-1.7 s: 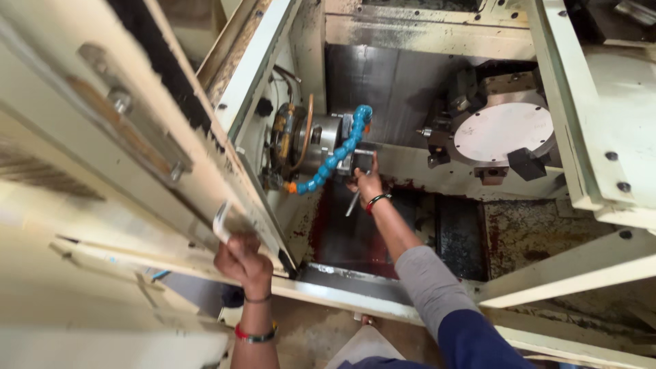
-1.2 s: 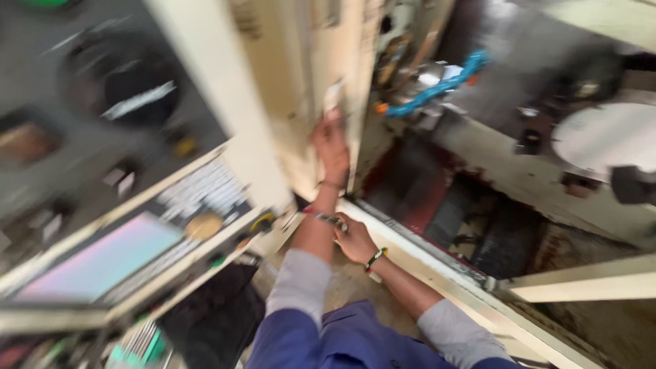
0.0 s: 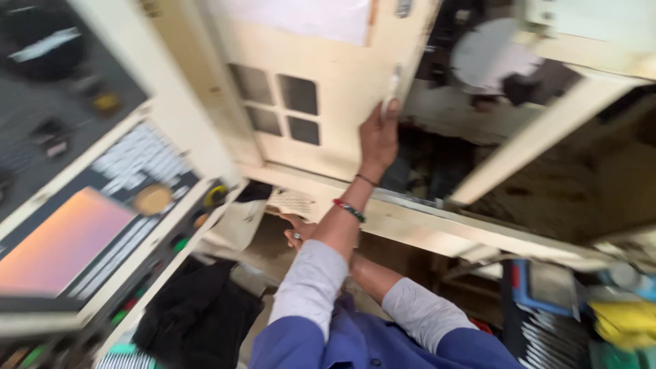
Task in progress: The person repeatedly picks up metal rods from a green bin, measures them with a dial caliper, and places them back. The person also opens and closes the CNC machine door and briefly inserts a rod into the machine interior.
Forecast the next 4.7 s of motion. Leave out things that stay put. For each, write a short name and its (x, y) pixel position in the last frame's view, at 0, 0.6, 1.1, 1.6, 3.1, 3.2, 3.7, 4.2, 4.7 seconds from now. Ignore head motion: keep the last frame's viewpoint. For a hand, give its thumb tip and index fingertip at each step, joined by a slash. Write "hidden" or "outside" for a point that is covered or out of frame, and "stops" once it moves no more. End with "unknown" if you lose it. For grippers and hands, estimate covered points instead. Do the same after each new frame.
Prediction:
cream sliding CNC machine door: (313, 67) (372, 66) (454, 105) (473, 151) stops
shiny metal rod: (297, 237) (448, 333) (448, 303) (461, 313) (479, 315) (480, 314) (484, 312) (512, 291) (491, 276)
flat grey snap gauge: hidden outside outside outside outside outside outside (534, 307) (507, 293)
left hand: (395, 101)/(395, 98) (488, 134)/(481, 140) (543, 199)/(534, 164) (501, 285)/(508, 248) (483, 322)/(476, 312) (486, 322)/(478, 312) (486, 318)/(483, 310) (526, 306)/(512, 300) (498, 291)/(487, 287)
right hand: (289, 235)/(286, 215) (480, 316)/(471, 319) (467, 310)/(475, 313) (481, 318)/(486, 325) outside outside outside (510, 319)/(534, 324) (509, 288)/(491, 288)

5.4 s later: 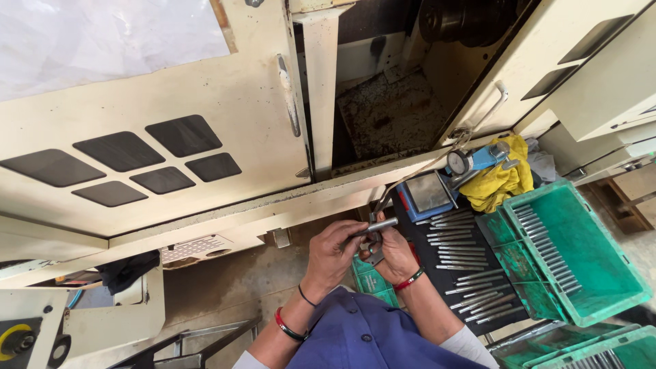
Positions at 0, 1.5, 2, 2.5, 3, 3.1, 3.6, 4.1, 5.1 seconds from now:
shiny metal rod: (373, 228) (349, 270) (328, 271) (333, 267) (353, 274) (353, 273) (342, 269) (290, 252) (277, 226)
flat grey snap gauge: (374, 234) (352, 260) (357, 253) (341, 259) (344, 266) (342, 265) (326, 262) (334, 217) (319, 250)
small notched steel snap gauge: (374, 256) hidden hidden hidden hidden hidden hidden (363, 199) (310, 218)
left hand: (360, 238)/(363, 224) (342, 273)/(341, 258) (332, 269)/(333, 259) (326, 277)/(324, 258) (363, 286)/(344, 279) (362, 284)/(345, 279) (354, 273)/(337, 281) (312, 246)/(291, 259) (303, 226)/(297, 233)
right hand: (385, 216)/(372, 227) (349, 243)/(349, 259) (328, 251)/(336, 267) (340, 236)/(329, 264) (336, 268)/(333, 255) (331, 265)/(331, 255) (317, 249)/(330, 255) (357, 182)/(357, 198) (331, 218)/(318, 224)

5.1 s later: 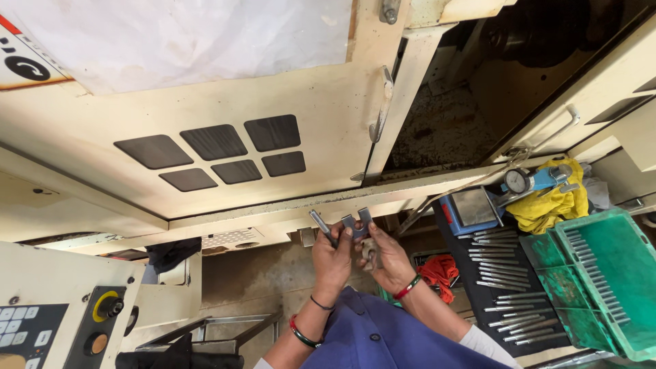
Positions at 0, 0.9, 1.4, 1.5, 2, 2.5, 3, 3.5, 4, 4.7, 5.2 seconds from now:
shiny metal rod: (324, 228) (376, 224) (373, 237) (371, 237) (384, 240) (400, 266) (407, 260) (433, 252) (471, 224) (472, 214) (475, 212)
flat grey snap gauge: (369, 256) (381, 245) (384, 248) (384, 248) (387, 250) (399, 290) (472, 297) (532, 304) stops
small notched steel snap gauge: (357, 222) (376, 220) (369, 238) (368, 238) (377, 233) (395, 259) (471, 300) (501, 300) stops
left hand: (350, 230)/(343, 237) (362, 237)/(365, 216) (364, 244)/(359, 239) (364, 246)/(359, 242) (385, 260)/(366, 248) (411, 272)/(400, 274) (417, 279)/(414, 270) (437, 268)/(439, 253) (463, 225)/(465, 223) (461, 218)/(464, 214) (462, 217)/(463, 213)
right hand: (376, 225)/(362, 230) (385, 203)/(367, 225) (370, 214)/(364, 241) (368, 215)/(361, 241) (380, 212)/(376, 235) (398, 243)/(389, 258) (499, 284)/(487, 288) (481, 272)/(483, 274) (468, 229)/(470, 225) (465, 216)/(470, 213) (467, 215)/(474, 210)

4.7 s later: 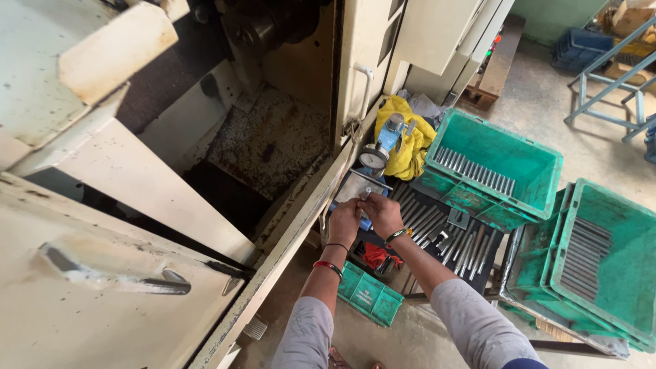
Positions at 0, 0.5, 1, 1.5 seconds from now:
shiny metal rod: (364, 197) (365, 194) (369, 178) (367, 177)
left hand: (360, 207)/(358, 201) (359, 206)/(357, 202) (358, 198)/(356, 195) (357, 192)/(355, 189)
right hand: (360, 205)/(362, 198) (361, 203)/(362, 193) (361, 194)/(361, 185) (360, 189)/(359, 179)

